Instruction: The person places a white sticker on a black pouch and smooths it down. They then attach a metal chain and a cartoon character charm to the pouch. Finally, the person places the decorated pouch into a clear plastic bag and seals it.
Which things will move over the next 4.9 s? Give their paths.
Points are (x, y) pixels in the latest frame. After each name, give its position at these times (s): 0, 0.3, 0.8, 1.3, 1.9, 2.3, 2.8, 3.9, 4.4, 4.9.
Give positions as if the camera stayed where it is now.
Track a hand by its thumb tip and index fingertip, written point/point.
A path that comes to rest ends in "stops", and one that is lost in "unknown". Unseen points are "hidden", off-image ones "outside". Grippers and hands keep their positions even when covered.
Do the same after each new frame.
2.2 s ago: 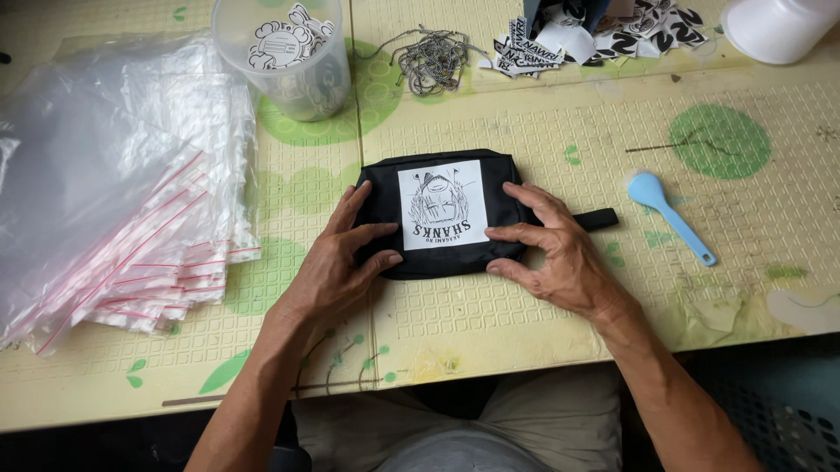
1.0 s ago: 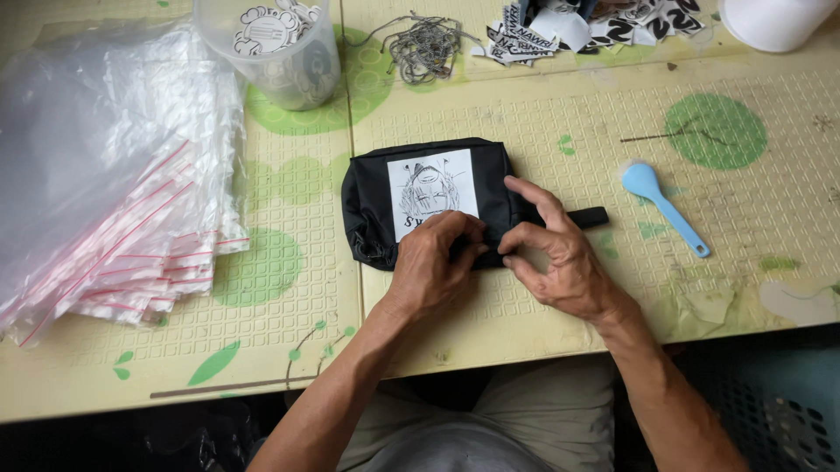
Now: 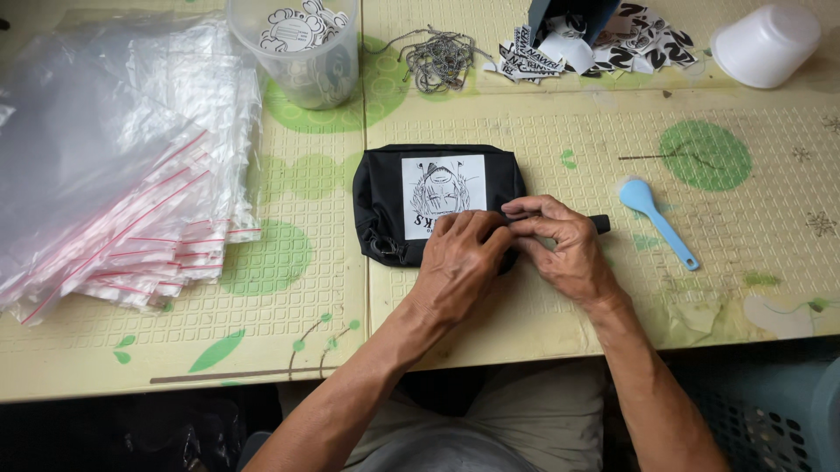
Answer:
right hand: (509, 237)/(498, 233) (517, 234)/(507, 229) (519, 234)/(509, 229) (524, 236)/(514, 232) (516, 242)/(513, 242) (522, 233)/(516, 236) (530, 248)/(542, 242) (517, 244)/(532, 240) (520, 241)/(515, 236) (528, 229)/(519, 218)

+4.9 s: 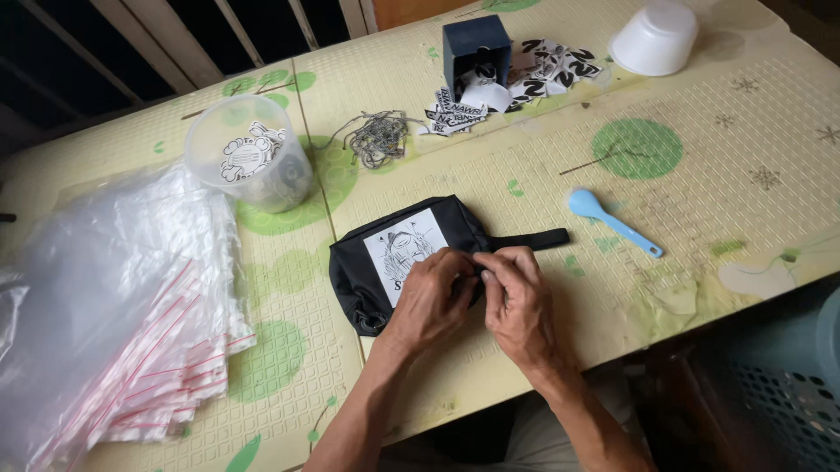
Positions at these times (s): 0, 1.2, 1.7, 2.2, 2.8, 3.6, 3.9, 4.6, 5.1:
small metal ball chain: hidden hidden hidden (405, 172) (501, 223) (503, 254) (498, 256) (482, 236) (478, 241)
left hand: (472, 282)/(469, 276) (461, 287)/(456, 281) (462, 283)/(456, 278) (463, 285)/(463, 283) (501, 275)/(498, 278) (496, 250)/(501, 237) (491, 245)/(479, 229) (479, 232)/(484, 219) (470, 225)/(467, 212)
right hand: (490, 270)/(478, 263) (361, 149)/(360, 152) (337, 117)/(334, 132) (402, 166)/(410, 176) (512, 230)/(511, 238) (508, 239)/(506, 248) (492, 230)/(494, 236) (483, 237)/(487, 232) (483, 242)/(487, 235)

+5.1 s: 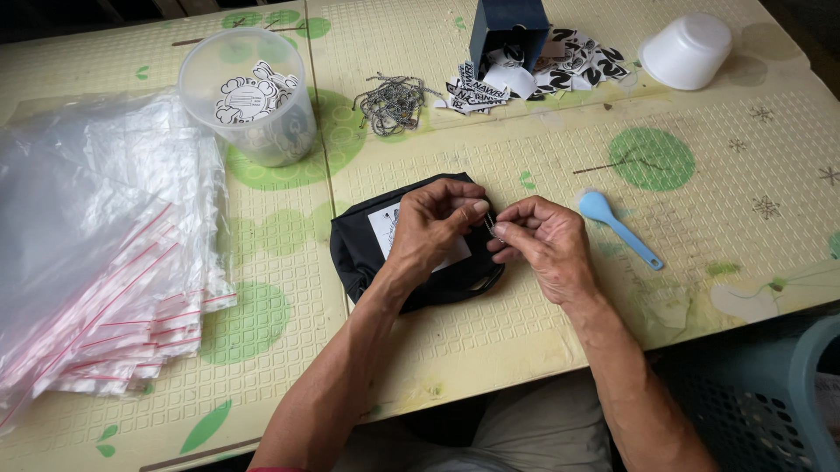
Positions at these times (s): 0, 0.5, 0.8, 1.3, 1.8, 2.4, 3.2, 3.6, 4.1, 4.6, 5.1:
small metal ball chain: (490, 224) (492, 225) (483, 210) (499, 214) hidden hidden hidden hidden hidden hidden (506, 259)
left hand: (485, 206)/(482, 192) (477, 204)/(476, 188) (476, 204)/(475, 189) (493, 214)/(489, 199) (505, 250)/(507, 235) (471, 277)/(483, 271) (491, 280)/(493, 278) (482, 289)/(492, 278) (478, 290)/(497, 271) (499, 267)/(503, 269) (488, 252)/(482, 242)
right hand: (495, 226)/(499, 219) (507, 206)/(497, 209) (477, 222)/(485, 200) (504, 217)/(499, 216) (527, 263)/(526, 267) (516, 281)/(513, 290) (519, 279)/(511, 280) (514, 276)/(513, 278) (510, 269)/(510, 269) (511, 269)/(508, 263) (512, 262)/(513, 266)

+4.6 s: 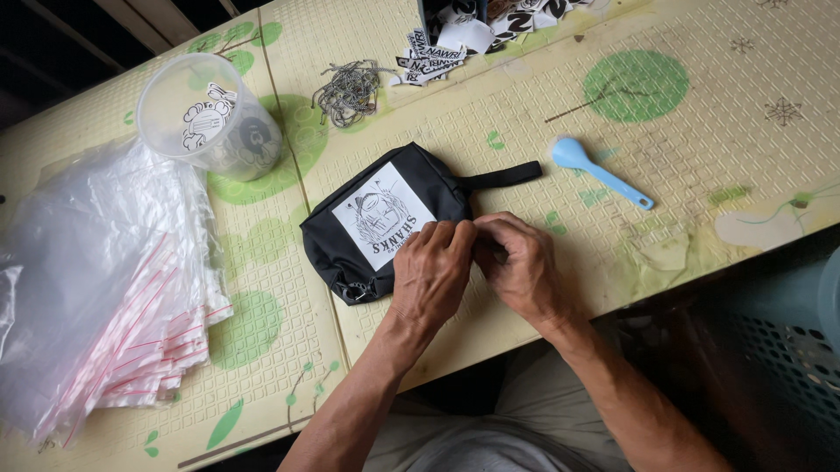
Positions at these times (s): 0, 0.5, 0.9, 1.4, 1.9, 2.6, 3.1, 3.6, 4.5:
black pouch with white sticker: (386, 222) (382, 222) (378, 221) (373, 222) stops
small metal ball chain: hidden (467, 231) (459, 232) (452, 228) (459, 231) (459, 235) (451, 236) (448, 233) (444, 222)
left hand: (461, 240)/(464, 242) (449, 227)/(440, 218) (450, 229)/(440, 221) (448, 228)/(438, 219) (446, 226)/(437, 216) (445, 232)/(437, 214) (442, 236)/(439, 216) (437, 234)/(435, 215) (435, 225)/(428, 211)
right hand: (474, 240)/(466, 235) (472, 233)/(473, 237) (465, 232)/(466, 236) (460, 226)/(459, 233) (460, 226)/(463, 238) (454, 228)/(457, 237) (455, 230)/(455, 236) (452, 225)/(455, 226) (447, 223)/(446, 225)

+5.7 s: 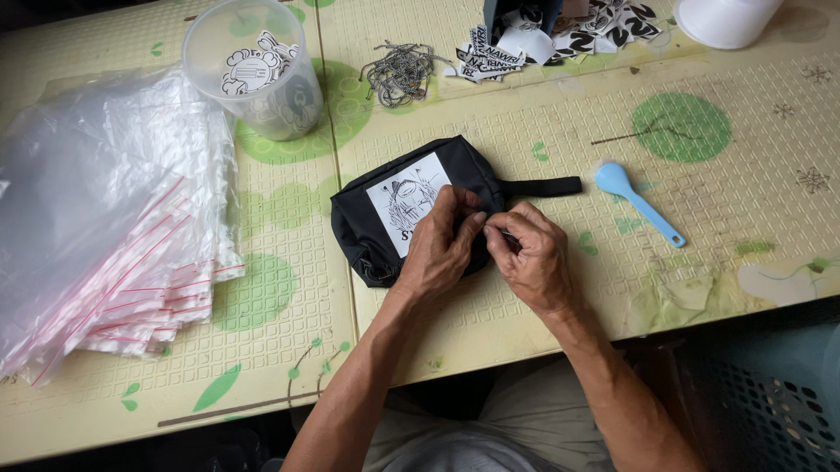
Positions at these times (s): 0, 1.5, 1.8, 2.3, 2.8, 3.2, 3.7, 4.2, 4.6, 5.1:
cartoon character charm: hidden hidden hidden hidden hidden hidden hidden (255, 48) (390, 156) (467, 211)
left hand: (482, 216)/(477, 205) (477, 221)/(481, 209) (477, 221)/(482, 211) (478, 218)/(479, 212) (329, 83)/(319, 75) (257, 74)/(250, 60) (269, 72)/(279, 65) (220, 23)/(207, 8) (363, 184)/(364, 145) (465, 220)/(464, 207)

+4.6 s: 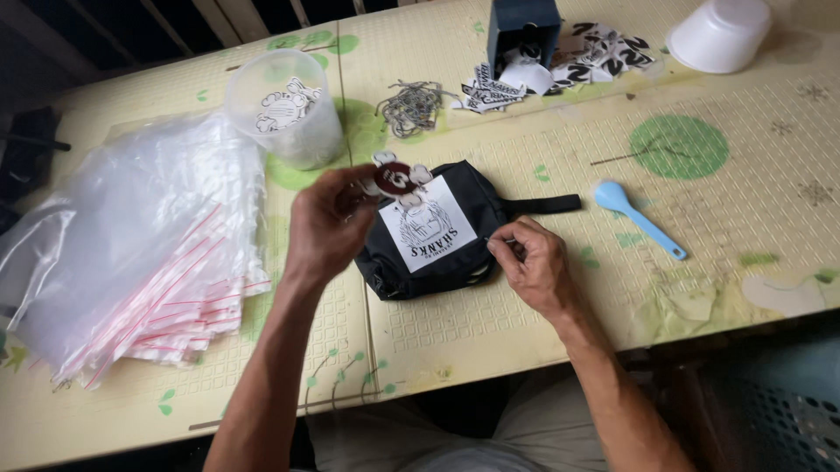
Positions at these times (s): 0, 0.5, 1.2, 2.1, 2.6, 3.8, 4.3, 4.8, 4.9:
cartoon character charm: (396, 180) (467, 227) (481, 235) (486, 251) (487, 262) (491, 238) stops
left hand: (373, 204)/(374, 170) (466, 235)/(464, 224) (476, 243)/(480, 237) (483, 239)/(484, 225) (489, 238)/(490, 239) (494, 245)/(485, 214) stops
right hand: (492, 241)/(493, 242) (496, 241)/(496, 243) (493, 239)/(494, 240) (498, 237)/(495, 237) (504, 230)/(498, 232) (511, 239)/(509, 240) (510, 254)/(504, 241) (500, 248)/(495, 241) (500, 243)/(496, 239)

